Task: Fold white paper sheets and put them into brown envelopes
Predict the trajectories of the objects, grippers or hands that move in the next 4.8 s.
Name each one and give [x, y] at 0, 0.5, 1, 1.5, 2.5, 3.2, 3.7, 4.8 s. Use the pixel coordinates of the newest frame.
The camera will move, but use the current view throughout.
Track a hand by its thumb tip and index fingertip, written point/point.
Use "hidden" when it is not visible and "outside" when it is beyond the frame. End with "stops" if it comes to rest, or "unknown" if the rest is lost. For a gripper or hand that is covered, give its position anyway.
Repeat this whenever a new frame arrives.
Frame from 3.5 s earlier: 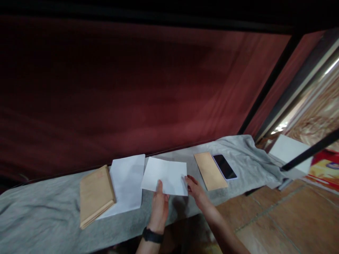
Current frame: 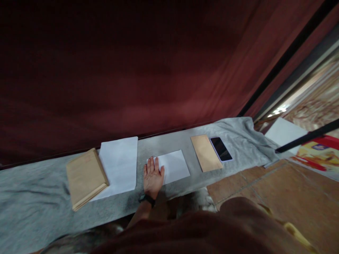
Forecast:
left hand: [162, 167]/[157, 158] [162, 168]/[156, 159] [162, 168]/[156, 159] [162, 168]/[157, 159] [165, 170]/[160, 161] [162, 173]/[156, 163] [171, 178]/[168, 166] [166, 187]/[161, 175]

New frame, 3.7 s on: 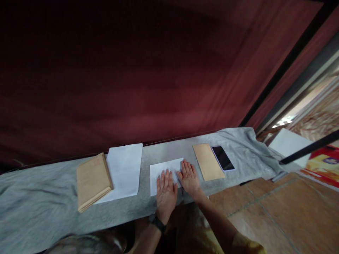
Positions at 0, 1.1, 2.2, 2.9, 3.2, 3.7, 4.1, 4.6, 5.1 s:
left hand: [172, 185]/[170, 173] [167, 194]/[163, 181] [158, 184]/[157, 184] [161, 186]/[157, 176] [158, 183]/[155, 167] [158, 181]/[155, 167] [174, 178]/[173, 168] [168, 175]/[168, 166] [164, 176]/[158, 167]
right hand: [179, 173]/[182, 163] [180, 186]/[182, 173] [176, 193]/[177, 177] [183, 178]/[178, 174] [194, 179]/[192, 175] [178, 179]/[176, 169] [178, 179]/[175, 169] [170, 173]/[170, 165] [181, 172]/[184, 162]

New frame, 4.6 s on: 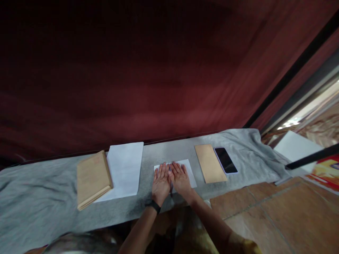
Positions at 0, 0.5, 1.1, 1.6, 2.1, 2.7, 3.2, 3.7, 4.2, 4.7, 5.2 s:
left hand: [169, 176]/[169, 166] [164, 177]/[159, 167] [170, 187]/[164, 175] [167, 188]/[161, 176] [182, 181]/[179, 170] [177, 183]/[178, 171] [180, 206]/[180, 190] [184, 210]/[182, 189] [184, 212]/[182, 190] [163, 188]/[157, 174] [162, 189]/[158, 174]
right hand: [171, 174]/[171, 166] [182, 173]/[185, 163] [183, 173]/[186, 162] [172, 193]/[173, 179] [181, 191]/[179, 180] [182, 191]/[179, 179] [182, 191]/[180, 180] [181, 187]/[177, 178] [174, 176]/[172, 167] [186, 177]/[187, 168] [191, 174]/[190, 172]

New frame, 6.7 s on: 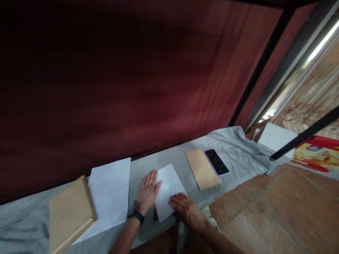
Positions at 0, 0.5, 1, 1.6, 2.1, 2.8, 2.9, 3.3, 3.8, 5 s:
folded white paper sheet: [168, 190] [165, 192] [165, 193] [163, 192] [162, 183] stops
left hand: [161, 183]/[158, 173] [151, 222]/[160, 201] [157, 220]/[164, 208] [148, 211]/[154, 200] [150, 194]/[151, 196] [151, 193]/[151, 196] [150, 191]/[150, 195] [151, 190]/[149, 195] [150, 190]/[148, 194] [158, 195]/[154, 183]
right hand: [177, 212]/[169, 205] [167, 219]/[162, 212] [178, 190]/[170, 186] [181, 193]/[174, 191] [177, 184]/[175, 184] [178, 183]/[177, 185] [178, 183]/[177, 183] [178, 181]/[177, 179] [177, 182]/[174, 176] [171, 195]/[171, 180]

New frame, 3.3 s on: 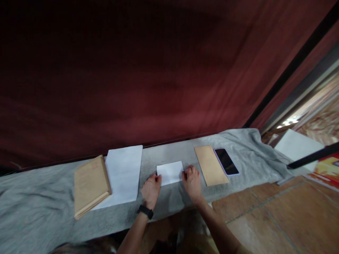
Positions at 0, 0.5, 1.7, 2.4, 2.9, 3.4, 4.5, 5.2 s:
folded white paper sheet: [171, 173] [170, 173] [170, 172] [171, 172] [171, 173] [171, 173] [171, 199] [171, 174]
left hand: [159, 177]/[157, 181] [158, 177]/[156, 180] [166, 182]/[162, 171] [173, 187]/[173, 175] [163, 188]/[165, 179] [160, 187]/[166, 181] [160, 203]/[159, 198] [161, 175]/[159, 167]
right hand: [185, 173]/[185, 171] [184, 174]/[182, 168] [178, 184]/[179, 171] [179, 188]/[178, 176] [182, 190]/[182, 178] [181, 189]/[181, 177] [185, 198]/[183, 197] [185, 175]/[181, 167]

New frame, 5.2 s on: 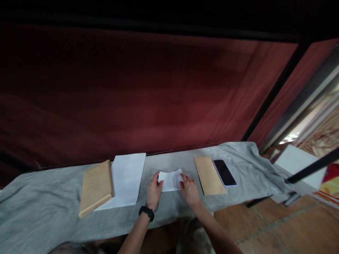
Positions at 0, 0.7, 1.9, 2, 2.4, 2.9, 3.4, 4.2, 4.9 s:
left hand: [162, 180]/[160, 173] [172, 184]/[171, 176] [162, 189]/[158, 178] [160, 190]/[157, 178] [169, 195]/[169, 183] [168, 191]/[166, 180] [171, 186]/[168, 175] [164, 192]/[168, 184] [161, 175]/[160, 173]
right hand: [183, 182]/[181, 174] [176, 188]/[176, 176] [177, 188]/[180, 177] [177, 188]/[180, 177] [178, 187]/[180, 177] [175, 186]/[179, 175] [177, 183]/[179, 174] [179, 183]/[180, 174] [183, 180]/[181, 183]

